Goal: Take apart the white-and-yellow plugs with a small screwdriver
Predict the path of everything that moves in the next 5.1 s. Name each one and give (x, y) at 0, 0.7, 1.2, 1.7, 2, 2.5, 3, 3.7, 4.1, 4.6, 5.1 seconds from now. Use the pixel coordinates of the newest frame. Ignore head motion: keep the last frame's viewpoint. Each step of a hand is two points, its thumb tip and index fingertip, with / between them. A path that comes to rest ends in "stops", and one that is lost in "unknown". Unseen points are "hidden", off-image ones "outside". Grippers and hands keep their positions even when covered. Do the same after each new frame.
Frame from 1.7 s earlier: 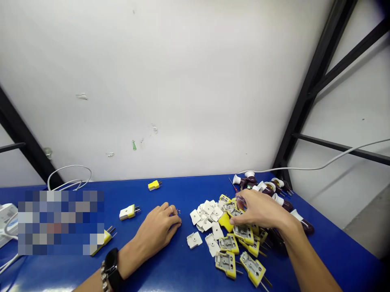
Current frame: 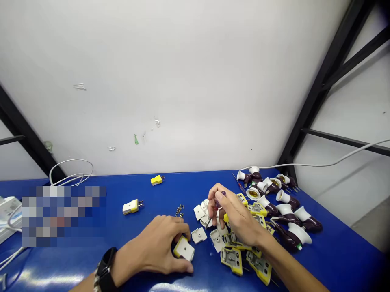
small purple screwdriver: (218, 204) (208, 212) (200, 218) (196, 218) (191, 216) (190, 216) (191, 217) (193, 218) (193, 221) (204, 204) (203, 213)
white-and-yellow plug: (184, 249) (188, 237) (189, 240) (189, 243) (190, 243) (190, 244) (190, 245) (191, 245) (191, 241) (189, 238) (191, 238)
left hand: (192, 273)/(189, 245) (184, 255)/(198, 232) (188, 251)/(195, 242) (190, 233)/(193, 243) (190, 232)/(191, 239) (192, 232)/(192, 240) (194, 235)/(194, 239) (195, 234)/(192, 234) (199, 254)/(190, 228) (187, 244)/(190, 233) (187, 242)/(191, 231)
right hand: (214, 190)/(210, 204) (203, 203)/(201, 217) (190, 216)/(192, 232) (190, 214)/(185, 218) (185, 216)/(179, 210) (185, 219)/(181, 211) (188, 214)/(182, 215) (186, 219)/(179, 214) (189, 213)/(184, 214) (204, 193)/(198, 195) (194, 213)/(191, 220)

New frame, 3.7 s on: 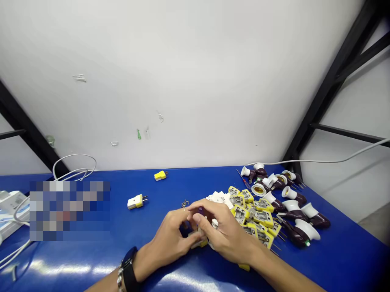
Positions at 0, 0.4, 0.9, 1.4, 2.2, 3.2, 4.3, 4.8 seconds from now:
small purple screwdriver: (200, 214) (200, 217) (212, 200) (210, 209) (207, 233) (207, 233) (256, 192) (244, 187)
white-and-yellow plug: (200, 241) (199, 237) (197, 234) (197, 234) (196, 236) (197, 239) (242, 197) hidden
white plug cover: hidden hidden hidden hidden (195, 234) (184, 207) hidden hidden
white-and-yellow plug: (135, 202) (135, 202) (135, 202) (135, 202) (135, 202) (135, 202) (135, 202) (182, 239)
left hand: (202, 229)/(199, 229) (206, 249)/(196, 223) (193, 239)/(196, 229) (194, 237)/(197, 227) (192, 240)/(196, 234) (185, 200)/(188, 202) (143, 202)/(143, 194) (185, 252)/(190, 233)
right hand: (194, 215)/(186, 210) (197, 209)/(191, 210) (212, 190)/(206, 191) (201, 210)/(198, 216) (200, 247)/(207, 238) (199, 257)/(207, 237) (244, 197)/(250, 194) (237, 178)/(233, 189)

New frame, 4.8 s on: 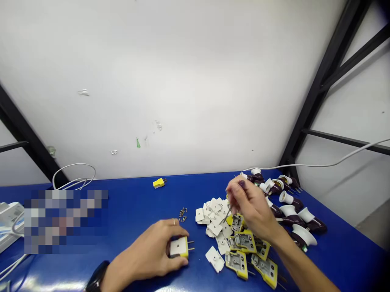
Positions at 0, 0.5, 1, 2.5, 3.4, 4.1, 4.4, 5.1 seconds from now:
small purple screwdriver: (238, 193) (201, 222) (196, 216) (190, 219) (194, 218) (192, 218) (206, 200) (205, 229)
white-and-yellow plug: (179, 247) (192, 242) (191, 244) (193, 243) (192, 241) (191, 241) (192, 241) (193, 234)
left hand: (182, 262)/(188, 241) (197, 258)/(198, 240) (194, 233)/(197, 242) (193, 231)/(192, 239) (191, 228)/(196, 233) (197, 248)/(194, 225) (187, 224)/(191, 225) (190, 236)/(192, 227)
right hand: (231, 184)/(228, 195) (195, 221)/(197, 231) (186, 217)/(188, 219) (186, 212)/(185, 217) (188, 210)/(179, 202) (189, 207)/(185, 207) (202, 190)/(198, 191) (195, 247)/(199, 229)

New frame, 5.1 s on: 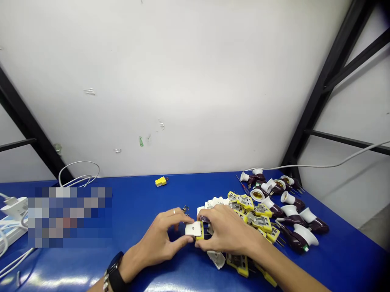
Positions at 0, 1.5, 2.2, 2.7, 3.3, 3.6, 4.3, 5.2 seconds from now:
small purple screwdriver: (207, 227) (263, 179) (250, 185) (208, 214) (197, 219) (195, 214) (193, 216) (191, 215)
white-and-yellow plug: (160, 182) (162, 182) (170, 190) (195, 243) stops
left hand: (192, 234)/(194, 225) (167, 188)/(167, 175) (168, 185)/(170, 195) (190, 226)/(188, 238) (192, 234)/(195, 244) (191, 230)/(196, 242) (194, 231)/(197, 238) (197, 232)/(194, 236)
right hand: (197, 244)/(201, 227) (256, 175)/(257, 185) (251, 172)/(241, 175) (202, 213)/(200, 224) (191, 220)/(188, 231) (190, 217)/(180, 221) (190, 210)/(181, 214) (188, 215)/(181, 212)

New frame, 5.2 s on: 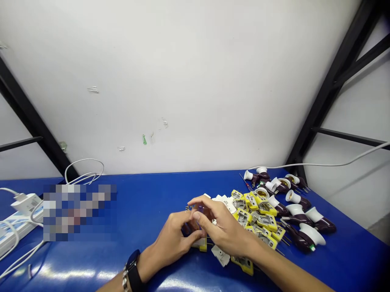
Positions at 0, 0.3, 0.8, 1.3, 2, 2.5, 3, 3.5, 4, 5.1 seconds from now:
small purple screwdriver: (196, 213) (205, 208) (215, 197) (217, 194) (249, 203) (269, 208) (221, 260) (189, 256) (188, 261) (255, 237)
white-and-yellow plug: (199, 242) (199, 241) (199, 238) (199, 239) (199, 245) (263, 212) hidden hidden hidden hidden
white plug cover: hidden hidden (198, 234) (186, 214) (203, 207) hidden hidden hidden hidden hidden
white plug cover: (221, 255) (221, 255) (221, 255) (221, 255) (221, 255) (221, 255) hidden hidden hidden (211, 269)
left hand: (202, 229)/(199, 233) (202, 245)/(200, 230) (201, 240)/(201, 228) (188, 204)/(190, 213) (202, 198)/(204, 205) (190, 202)/(193, 200) (184, 269)/(190, 229) outside/(181, 246) outside/(192, 248) (210, 277)/(212, 262)
right hand: (193, 213)/(186, 210) (203, 196)/(198, 199) (217, 183)/(211, 187) (210, 192)/(206, 200) (199, 263)/(208, 244) (261, 216)/(268, 212) (221, 264)/(218, 261) (199, 265)/(188, 251) (198, 268)/(189, 260) (252, 247)/(246, 235)

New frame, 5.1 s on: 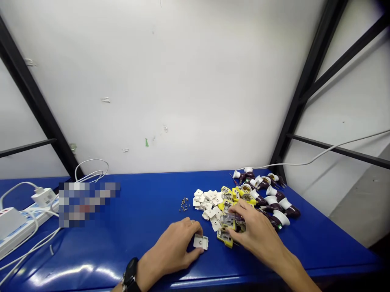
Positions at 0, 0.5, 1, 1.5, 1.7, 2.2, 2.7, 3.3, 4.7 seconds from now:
small purple screwdriver: (235, 217) (202, 246) (202, 247) (204, 250) (202, 251) (213, 239) (228, 224) (222, 225) (219, 228)
yellow plug body: (225, 237) (191, 246) stops
white plug cover: (200, 242) (177, 237) (169, 234) (187, 242) stops
left hand: (199, 249)/(201, 238) (177, 237)/(185, 233) (169, 237)/(174, 231) (186, 248)/(193, 243) (188, 251)/(192, 245) (180, 208)/(181, 210) (173, 210)/(171, 215) (194, 232)/(199, 232) (190, 235)/(197, 237)
right hand: (233, 225)/(228, 216) (193, 255)/(190, 240) (194, 254)/(191, 234) (200, 252)/(192, 234) (200, 253)/(190, 239) (205, 238)/(199, 236) (225, 223)/(220, 220) (232, 218)/(227, 218) (227, 221)/(223, 222)

